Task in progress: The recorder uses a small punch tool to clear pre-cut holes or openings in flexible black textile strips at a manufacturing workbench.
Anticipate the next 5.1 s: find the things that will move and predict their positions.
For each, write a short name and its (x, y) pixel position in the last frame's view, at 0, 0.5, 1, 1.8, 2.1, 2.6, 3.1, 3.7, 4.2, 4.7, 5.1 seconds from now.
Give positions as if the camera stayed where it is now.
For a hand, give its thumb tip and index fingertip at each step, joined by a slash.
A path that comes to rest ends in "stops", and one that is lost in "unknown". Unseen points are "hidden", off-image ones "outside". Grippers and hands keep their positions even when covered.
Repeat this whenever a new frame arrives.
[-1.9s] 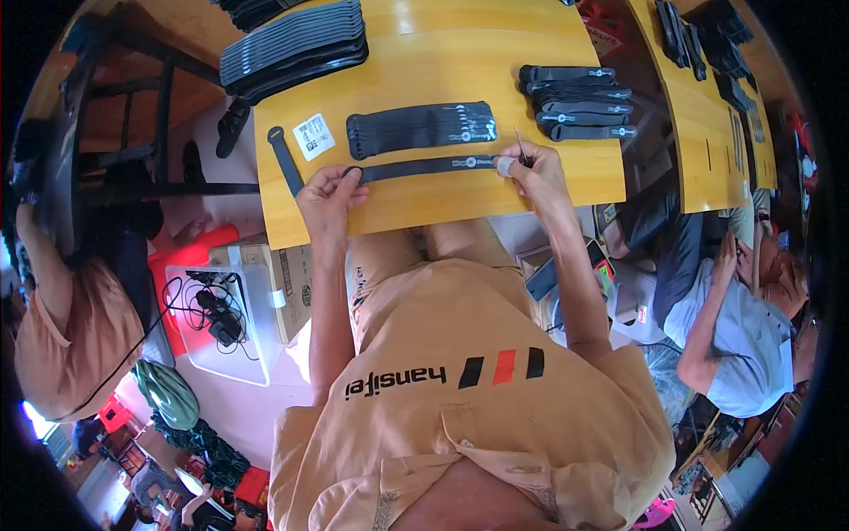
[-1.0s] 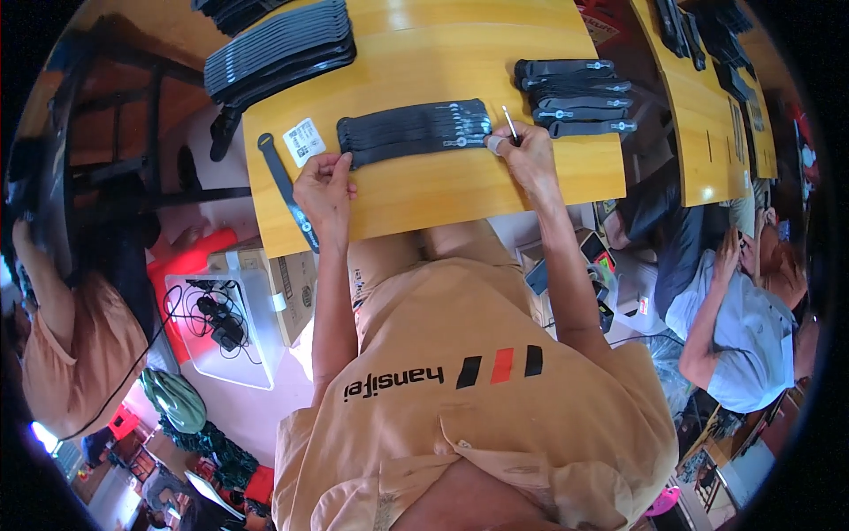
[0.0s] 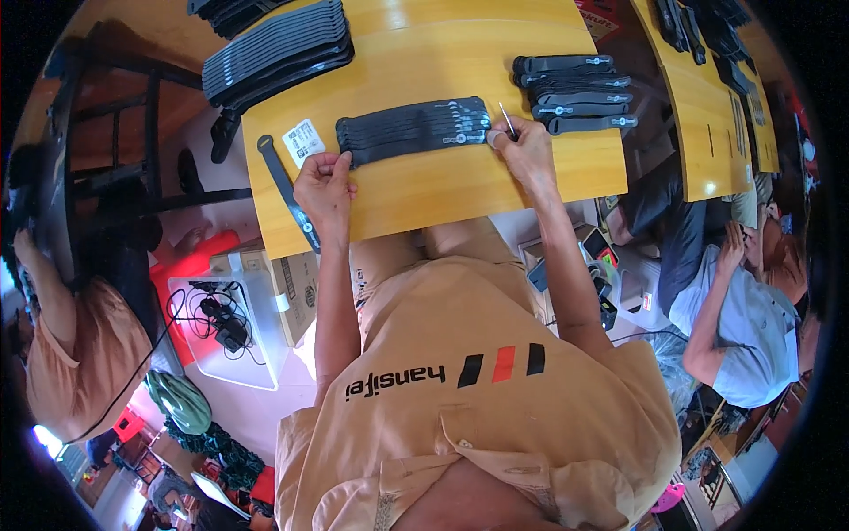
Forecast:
black strap with white logo: (417, 146) (416, 144) (418, 144) (417, 144) (415, 147) (416, 149) (416, 168) stops
black strap with white logo: (287, 191) (287, 191) (287, 191) (287, 191) (287, 191) (287, 191) (287, 191) (287, 191) (291, 202) (299, 238) (317, 239)
small yellow-handled punch tool: (512, 131) (509, 131) (510, 131) (508, 131) (506, 131) (505, 130) (516, 121) (507, 111) (446, 163) (371, 233) (433, 242)
left hand: (346, 153)/(341, 160) (344, 154)/(339, 162) (345, 154)/(340, 162) (345, 154)/(340, 163) (346, 153)/(341, 163) (346, 151)/(339, 161) (317, 150)/(305, 142) (407, 142)/(369, 101) (305, 201)/(271, 197) (325, 217)/(317, 212) (351, 217)/(360, 202)
right hand: (492, 134)/(495, 137) (492, 133)/(495, 138) (492, 133)/(495, 136) (492, 131)/(496, 137) (493, 131)/(496, 137) (491, 129)/(497, 133) (499, 117)/(499, 116) (450, 83)/(458, 78) (460, 80)/(468, 70) (375, 243)/(370, 225) (402, 227)/(390, 215)

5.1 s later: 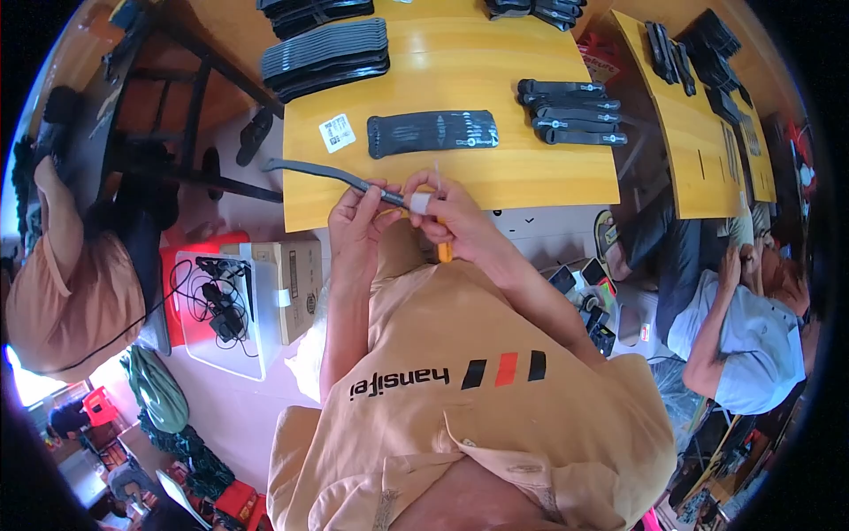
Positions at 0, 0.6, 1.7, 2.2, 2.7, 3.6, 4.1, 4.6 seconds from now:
black strap with white logo: (348, 178) (327, 161) (331, 143) (331, 144) (439, 86) (526, 142) (507, 132) (368, 120)
small yellow-handled punch tool: (442, 219) (432, 195) (452, 187) (453, 187) (489, 192) (508, 196) (522, 187) (476, 188)
left hand: (373, 188)/(381, 179) (387, 168)/(387, 165) (406, 156)/(403, 152) (404, 157)/(403, 149) (433, 148)/(440, 149) (466, 173)/(464, 170) (451, 168)/(442, 161) (368, 134)/(405, 132)
right hand: (416, 202)/(407, 192) (446, 201)/(423, 169) (464, 194)/(435, 166) (467, 197)/(437, 168) (498, 206)/(466, 184) (505, 205)/(476, 181) (503, 193)/(483, 173) (469, 203)/(455, 178)

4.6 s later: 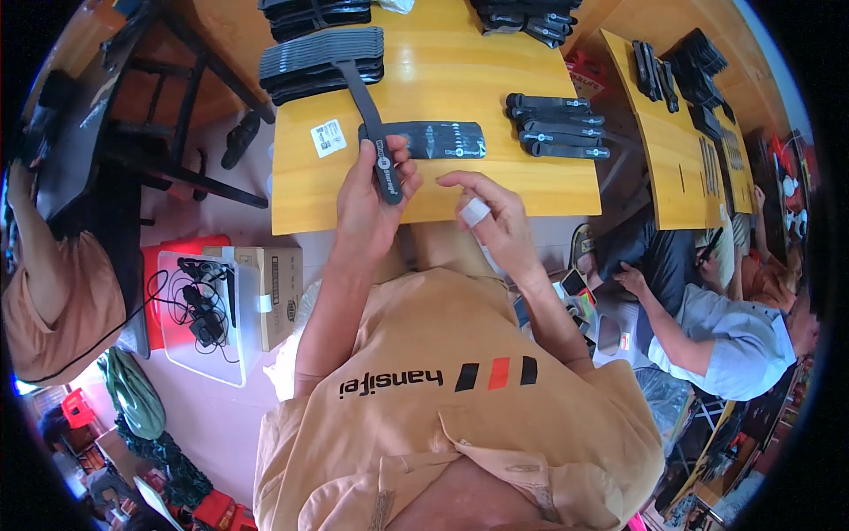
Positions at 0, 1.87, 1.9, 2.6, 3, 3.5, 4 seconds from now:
black strap with white logo: (371, 122) (334, 158) (331, 162) (349, 214) (355, 214) (373, 230) (342, 207)
small yellow-handled punch tool: (467, 196) (446, 200) (446, 200) hidden hidden (430, 188) (444, 194)
left hand: (363, 139)/(400, 139) (414, 176)/(409, 159) (416, 178)/(410, 159) (394, 170)/(401, 159) (414, 170)/(419, 162) (416, 171)/(419, 164) (405, 170)/(406, 166)
right hand: (460, 210)/(447, 186) (450, 205)/(434, 175) (450, 206)/(433, 176) (452, 207)/(435, 169) (447, 204)/(433, 168) (434, 201)/(426, 165) (452, 189)/(434, 160)

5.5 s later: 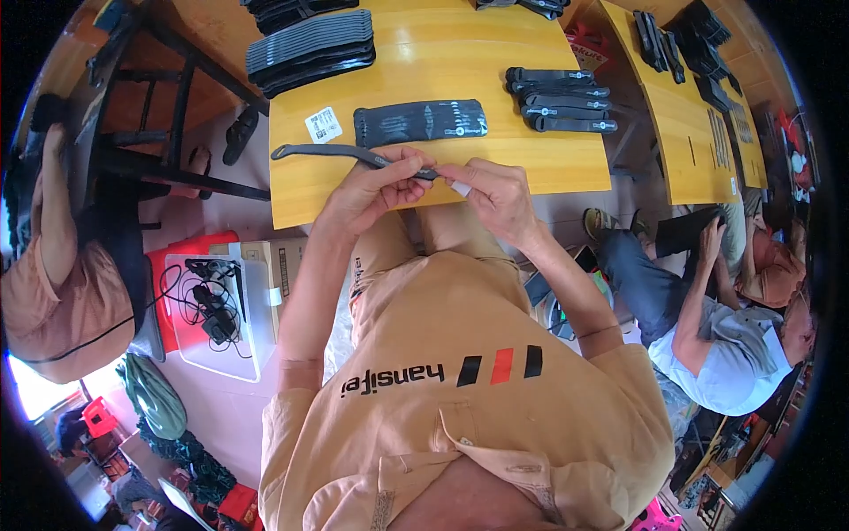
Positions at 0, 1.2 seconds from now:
black strap with white logo: (356, 151) (381, 122)
left hand: (416, 158)/(426, 162) (425, 167)/(427, 190)

